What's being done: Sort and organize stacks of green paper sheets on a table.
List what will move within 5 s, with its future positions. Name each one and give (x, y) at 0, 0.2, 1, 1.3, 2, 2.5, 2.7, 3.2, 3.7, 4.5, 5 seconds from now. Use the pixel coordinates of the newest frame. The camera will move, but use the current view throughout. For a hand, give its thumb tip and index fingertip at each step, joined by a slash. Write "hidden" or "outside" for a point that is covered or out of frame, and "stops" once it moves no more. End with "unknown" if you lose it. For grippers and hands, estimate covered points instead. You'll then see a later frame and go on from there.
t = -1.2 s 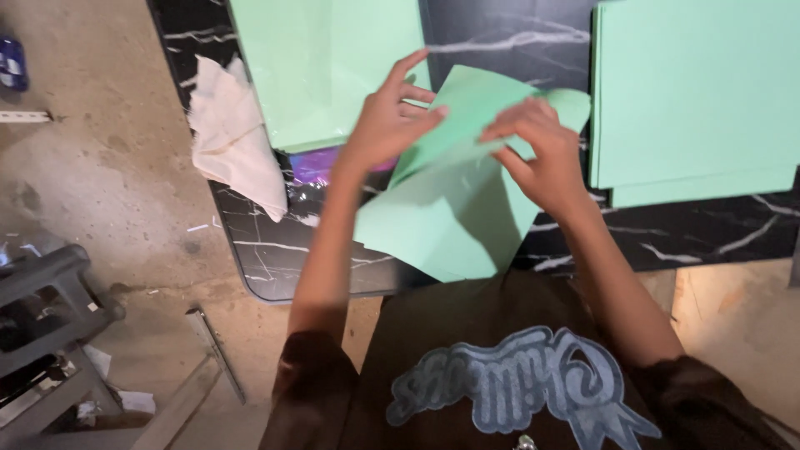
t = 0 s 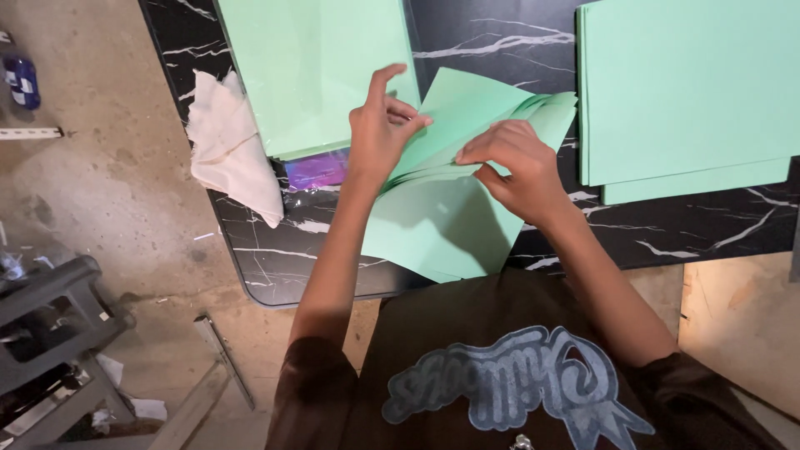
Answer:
left hand: (433, 124)/(401, 64) (420, 114)/(396, 73) (432, 122)/(410, 81) (423, 123)/(409, 82) (410, 136)/(398, 96) (442, 116)/(416, 66) (432, 112)/(404, 63) (405, 121)/(393, 65) (432, 124)/(409, 69) (423, 129)/(408, 63) (407, 133)/(417, 96)
right hand: (476, 168)/(465, 159) (463, 146)/(469, 129) (465, 167)/(469, 156) (468, 151)/(476, 140) (458, 124)/(453, 122) (478, 158)/(469, 155) (480, 160)/(471, 156) (478, 142)/(458, 109) (487, 141)/(474, 133) (463, 149)/(460, 117) (444, 145)/(445, 82)

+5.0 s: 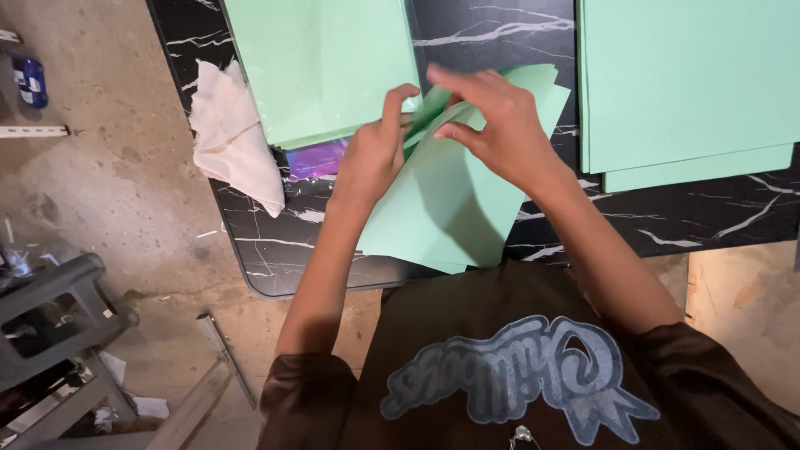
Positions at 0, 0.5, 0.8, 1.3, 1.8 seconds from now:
left hand: (399, 126)/(407, 89) (420, 113)/(404, 84) (410, 122)/(403, 81) (412, 141)/(413, 95) (425, 120)/(420, 92)
right hand: (435, 136)/(431, 72) (472, 150)/(463, 137) (475, 150)/(469, 137) (463, 133)/(464, 125) (472, 158)/(475, 144)

